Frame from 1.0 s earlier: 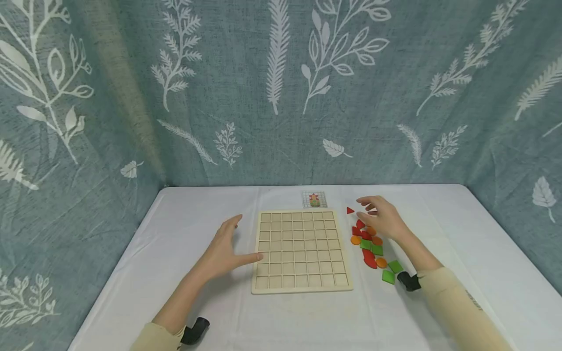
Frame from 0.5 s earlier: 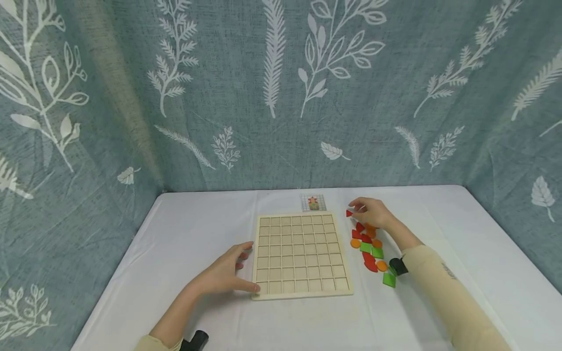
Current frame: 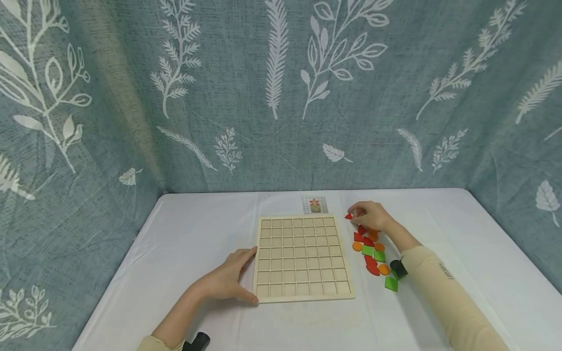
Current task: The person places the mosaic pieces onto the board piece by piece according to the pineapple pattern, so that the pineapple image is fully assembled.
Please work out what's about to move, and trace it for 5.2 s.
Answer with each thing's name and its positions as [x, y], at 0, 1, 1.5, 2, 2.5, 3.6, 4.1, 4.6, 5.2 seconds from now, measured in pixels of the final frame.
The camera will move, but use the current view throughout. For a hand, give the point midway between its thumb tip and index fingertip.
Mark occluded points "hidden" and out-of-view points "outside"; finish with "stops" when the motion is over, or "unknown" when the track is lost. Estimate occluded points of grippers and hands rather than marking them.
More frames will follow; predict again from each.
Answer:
red triangle tile: [349, 216] [317, 224] [300, 231] stops
red quarter-circle tile: hidden [383, 227] [383, 227] [383, 227] [383, 227] [383, 227] [384, 227] [383, 226] [354, 225]
right hand: [337, 215] [307, 222] [288, 229] [290, 231] [316, 219] [366, 226] [367, 226] [367, 227] [339, 223]

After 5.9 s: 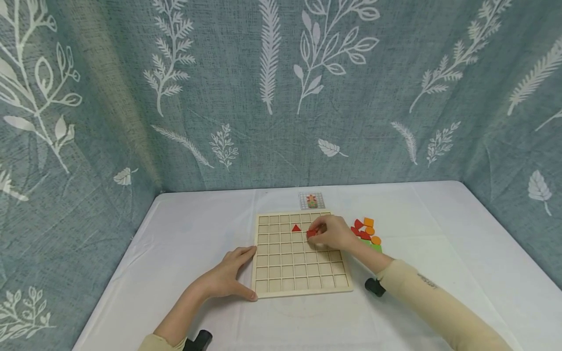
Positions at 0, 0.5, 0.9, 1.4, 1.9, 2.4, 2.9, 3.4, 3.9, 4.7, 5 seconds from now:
orange square tile: [369, 222] [369, 222] [369, 222] [369, 222] [369, 222] [368, 221] [357, 217] [321, 224] [299, 234] stops
right hand: [297, 233] [293, 234] [293, 234] [319, 218] [360, 219] [357, 222] [346, 218] [313, 223] [290, 233] [302, 226] [330, 218]

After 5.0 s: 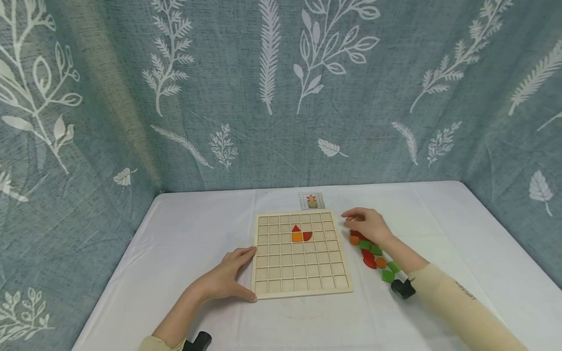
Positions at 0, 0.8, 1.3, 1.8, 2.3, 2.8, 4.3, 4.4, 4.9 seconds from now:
red quarter-circle tile: [357, 223] [356, 223] [354, 222] [333, 221] [293, 233] [285, 236] stops
right hand: [330, 218] [342, 222] [340, 222] [319, 221] [282, 232] [274, 237] [323, 223] [332, 222] [352, 226]

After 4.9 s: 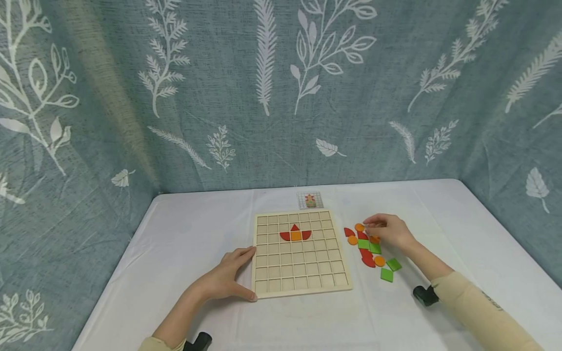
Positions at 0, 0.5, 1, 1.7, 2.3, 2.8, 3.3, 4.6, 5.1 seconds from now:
red quarter-circle tile: [349, 232] [349, 232] [348, 231] [345, 229] [323, 234] [308, 249] stops
right hand: [350, 225] [339, 229] [334, 231] [332, 228] [311, 233] [299, 244] [295, 245] [296, 245] [315, 232]

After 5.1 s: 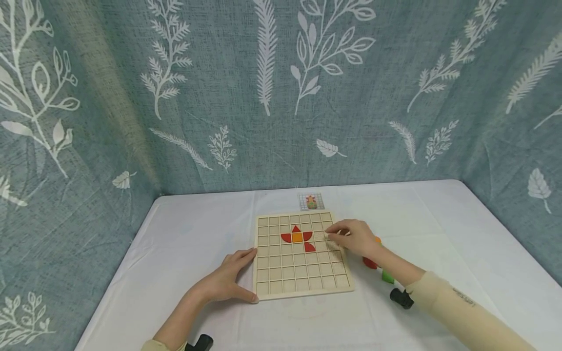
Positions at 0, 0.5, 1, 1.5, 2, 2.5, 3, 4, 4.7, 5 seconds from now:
orange round tile: [360, 228] [360, 228] [360, 228] [360, 228] [353, 226] [321, 235] [300, 246] stops
right hand: [316, 232] [350, 227] [354, 228] [346, 228] [339, 225] [308, 233] [289, 244] [337, 228] [340, 234] [336, 231]

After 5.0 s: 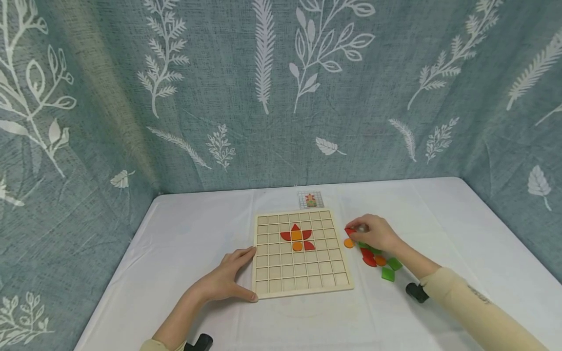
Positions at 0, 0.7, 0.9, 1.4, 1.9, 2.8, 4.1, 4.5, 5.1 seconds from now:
red quarter-circle tile: [350, 231] [350, 232] [350, 231] [346, 230] [345, 228] [300, 239] [285, 247] stops
right hand: [336, 230] [337, 230] [336, 230] [332, 229] [333, 230] [291, 241] [274, 245] [278, 242] [306, 229]

